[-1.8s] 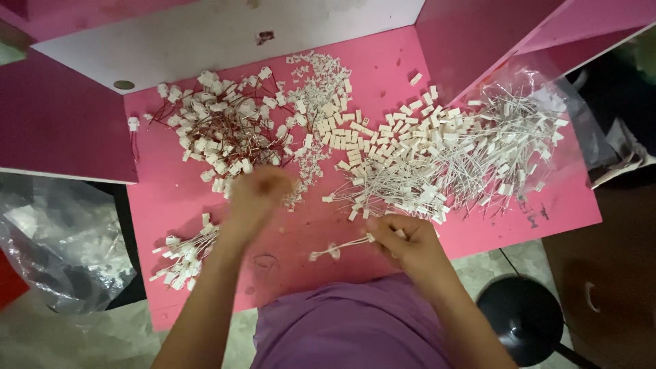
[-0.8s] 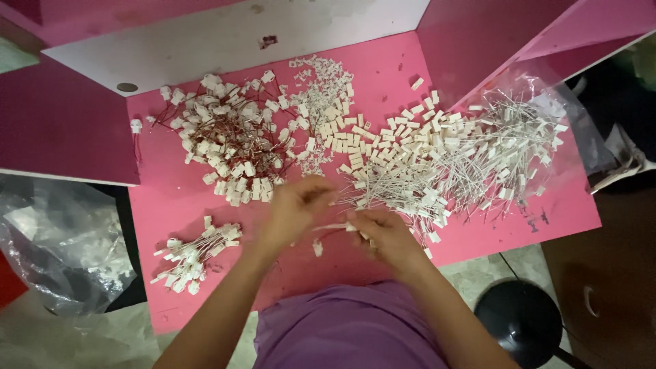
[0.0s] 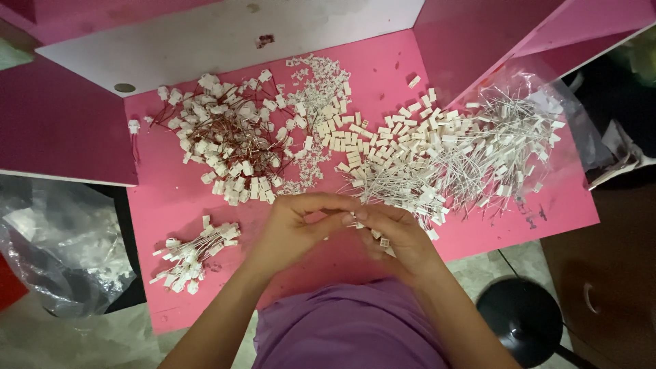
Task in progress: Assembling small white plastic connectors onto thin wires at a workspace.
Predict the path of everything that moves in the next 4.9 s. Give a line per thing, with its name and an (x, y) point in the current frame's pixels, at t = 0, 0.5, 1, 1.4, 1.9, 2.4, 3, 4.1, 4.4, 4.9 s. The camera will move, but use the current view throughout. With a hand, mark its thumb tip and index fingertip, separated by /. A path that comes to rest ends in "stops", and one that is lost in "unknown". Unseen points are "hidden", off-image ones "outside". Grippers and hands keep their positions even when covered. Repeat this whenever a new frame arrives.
wire harness with white connectors: (354, 222) (345, 214) (352, 216) (357, 219) (255, 224) hidden hidden hidden hidden hidden
white connector with red wires: hidden hidden hidden hidden hidden hidden (307, 202) (338, 231) (320, 237) (318, 253)
handful of white connector housings: (384, 244) (388, 243) (397, 221) (401, 222) (388, 232) (377, 240) hidden (369, 230) (403, 208) (404, 206)
left hand: (347, 219)/(356, 202) (345, 226)/(346, 206) (342, 224)/(347, 207) (350, 227)/(350, 212) (252, 234)/(252, 227) (238, 187)/(231, 178) (298, 199)/(302, 197) (328, 195)/(335, 198) (339, 203)/(343, 206) (346, 217)/(352, 218)
right hand: (364, 214)/(355, 220) (369, 208)/(363, 213) (374, 210)/(370, 216) (371, 214)/(370, 218) (351, 224)/(348, 227) (366, 208)/(358, 221) (307, 190)/(305, 201) (342, 231)/(331, 238) (367, 204)/(354, 204) (367, 193)/(359, 195)

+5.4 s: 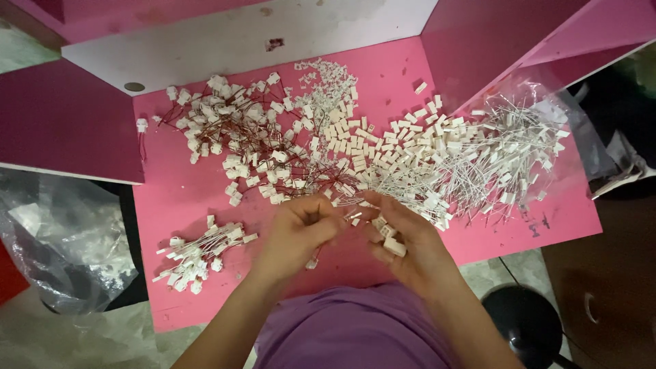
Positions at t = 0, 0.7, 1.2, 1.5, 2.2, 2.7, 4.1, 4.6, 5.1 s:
white connector with red wires: (314, 259) (318, 260) (312, 267) (318, 268) (360, 244) (359, 238) (354, 224) (355, 223) (363, 222)
small white connector housing: (380, 224) (364, 222) (365, 218) (358, 225) (374, 236) (375, 233) (361, 225) (362, 224) (395, 210)
handful of white connector housings: (394, 245) (389, 245) (392, 228) (394, 233) (400, 249) (401, 250) (397, 231) (392, 235) (384, 230)
left hand: (338, 222)/(337, 229) (343, 225)/(344, 229) (342, 234)/(341, 237) (349, 236)/(348, 239) (348, 252)/(345, 255) (349, 249)/(341, 250) (347, 234)/(342, 239) (349, 233)/(347, 238) (307, 219)/(306, 219)
right hand: (386, 207)/(367, 197) (374, 223)/(371, 218) (371, 230)/(362, 212) (372, 232)/(360, 220) (386, 224)/(372, 227) (387, 214)/(368, 231) (373, 211)/(362, 227) (375, 211)/(363, 222) (400, 197)/(399, 209)

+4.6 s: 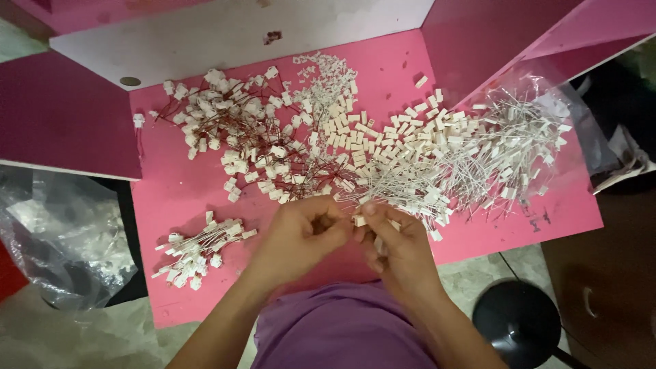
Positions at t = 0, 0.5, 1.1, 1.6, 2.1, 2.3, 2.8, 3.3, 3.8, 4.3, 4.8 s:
white connector with red wires: (353, 219) (360, 217) (338, 248) (340, 250) (354, 219) (357, 216) (357, 224) (390, 234) (365, 241) (355, 270) (369, 267)
small white connector housing: (360, 220) (393, 206) (352, 231) (363, 226) (362, 216) (364, 214) (363, 223) (417, 212) (383, 223) (366, 246) (384, 238)
white connector with white wires: hidden hidden hidden hidden hidden hidden hidden hidden (356, 218) (354, 197) (330, 232)
handful of white connector housings: (390, 231) (381, 226) (374, 221) (384, 238) (396, 217) (398, 216) (395, 222) (392, 225) (389, 227) (387, 229) (414, 221)
left hand: (346, 229)/(344, 234) (304, 214)/(304, 215) (319, 203)/(320, 201) (351, 222)/(354, 205) (353, 230)/(350, 212) (353, 225)/(352, 211) (353, 232)/(353, 219) (357, 220)/(351, 213) (350, 225)/(358, 226) (358, 207)/(362, 210) (350, 188)/(360, 188)
right hand: (372, 207)/(360, 218) (398, 193)/(397, 204) (351, 215)/(348, 223) (367, 211)/(360, 217) (374, 204)/(369, 210) (373, 203)/(372, 213) (367, 209)/(366, 221) (415, 195)/(412, 207) (380, 206)/(374, 205) (362, 226)/(353, 222) (371, 231)/(360, 224)

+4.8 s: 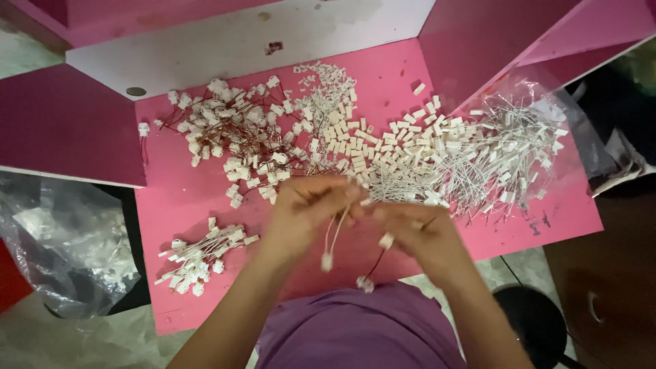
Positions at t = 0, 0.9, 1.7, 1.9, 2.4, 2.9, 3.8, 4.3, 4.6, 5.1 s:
white connector with red wires: (372, 270) (369, 259) (373, 229) (373, 233) (365, 234) hidden hidden hidden hidden hidden
small white connector housing: (386, 241) (392, 235) (384, 221) (384, 224) (372, 229) (365, 230) stops
white connector with white wires: (333, 235) (336, 262) (291, 289) (290, 296) (288, 291) (284, 293) hidden hidden hidden hidden
handful of white connector housings: (416, 224) (421, 216) (421, 218) (423, 219) (412, 231) (401, 233) (400, 230) (400, 230) (398, 228) (400, 224)
left hand: (353, 192)/(362, 192) (368, 217)/(379, 231) (352, 231)/(360, 234) (361, 246)/(360, 254) (357, 240)/(351, 250) (357, 237)/(347, 250) (355, 228)/(353, 233) (354, 240)/(350, 240) (352, 233)/(351, 238) (349, 230)/(353, 227)
right hand: (373, 234)/(362, 228) (388, 208)/(384, 209) (387, 207)/(378, 216) (396, 204)/(384, 214) (373, 219)/(370, 222) (365, 216)/(362, 223) (369, 208)/(362, 210) (371, 211)/(359, 218) (367, 209)/(358, 216) (365, 211)/(357, 218)

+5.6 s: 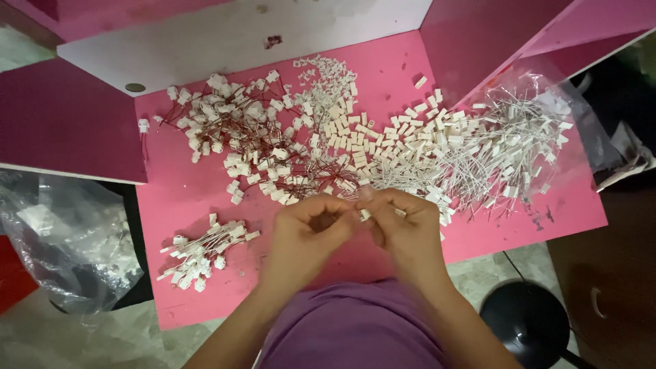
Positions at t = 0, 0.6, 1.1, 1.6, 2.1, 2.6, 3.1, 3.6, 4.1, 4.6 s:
white connector with red wires: hidden (352, 250) (354, 220) (348, 253) (345, 249) (367, 232) (363, 237) (367, 224) (399, 236) (337, 258)
small white connector housing: (364, 214) (364, 211) (362, 215) (362, 218) (365, 214) (384, 227) (368, 227) (380, 217) (402, 227) (353, 236)
white connector with white wires: hidden hidden (351, 214) (267, 230) (353, 214) (346, 224) (344, 231) (349, 214) (380, 231) (354, 236)
handful of white connector housings: (401, 213) (403, 213) (398, 214) (399, 216) (402, 214) hidden hidden hidden hidden (374, 242)
left hand: (349, 221)/(352, 215) (349, 220)/(346, 208) (351, 220)/(350, 209) (349, 222)/(351, 206) (348, 220)/(349, 208) (300, 210)/(302, 212) (307, 208)/(304, 209) (316, 218)/(316, 215) (344, 236)/(345, 225) (340, 225)/(341, 215)
right hand: (364, 197)/(356, 210) (374, 200)/(363, 206) (371, 200)/(359, 209) (367, 202)/(359, 213) (373, 200)/(364, 210) (383, 213)/(382, 222) (366, 216)/(365, 227) (378, 210)/(376, 214) (397, 214)/(395, 221) (353, 221)/(350, 230)

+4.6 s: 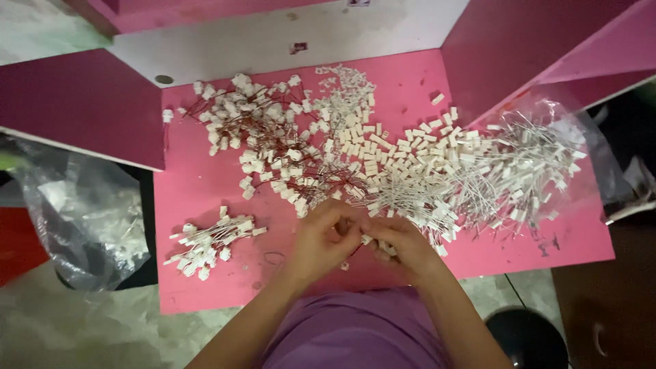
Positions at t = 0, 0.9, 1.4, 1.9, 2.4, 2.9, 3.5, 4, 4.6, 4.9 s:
white connector with red wires: (350, 258) (313, 243) (311, 247) (314, 252) (221, 244) hidden hidden hidden hidden hidden
small white connector housing: (366, 239) (331, 238) (323, 244) (320, 251) hidden hidden hidden hidden hidden hidden
white connector with white wires: (368, 239) (309, 243) (309, 245) (236, 259) hidden hidden hidden hidden hidden hidden
white connector with red wires: hidden hidden hidden hidden hidden hidden (325, 221) (315, 242) (294, 257) (297, 271)
handful of white connector housings: (386, 247) (369, 234) (363, 247) (357, 253) (439, 262) hidden hidden (339, 271) (375, 239) (370, 234)
left hand: (357, 225)/(358, 216) (324, 250)/(325, 229) (314, 256)/(313, 237) (312, 259)/(313, 244) (218, 238)/(212, 229) (311, 214)/(301, 215) (320, 223)/(322, 227) (306, 207)/(324, 209) (322, 234)/(329, 233) (325, 240)/(336, 248)
right hand: (368, 224)/(364, 233) (344, 227)/(342, 229) (341, 236)/(341, 241) (332, 244)/(333, 245) (429, 256)/(437, 258) (355, 236)/(350, 236) (329, 225)/(323, 223) (321, 255)/(313, 248) (348, 227)/(332, 215) (350, 232)/(338, 226)

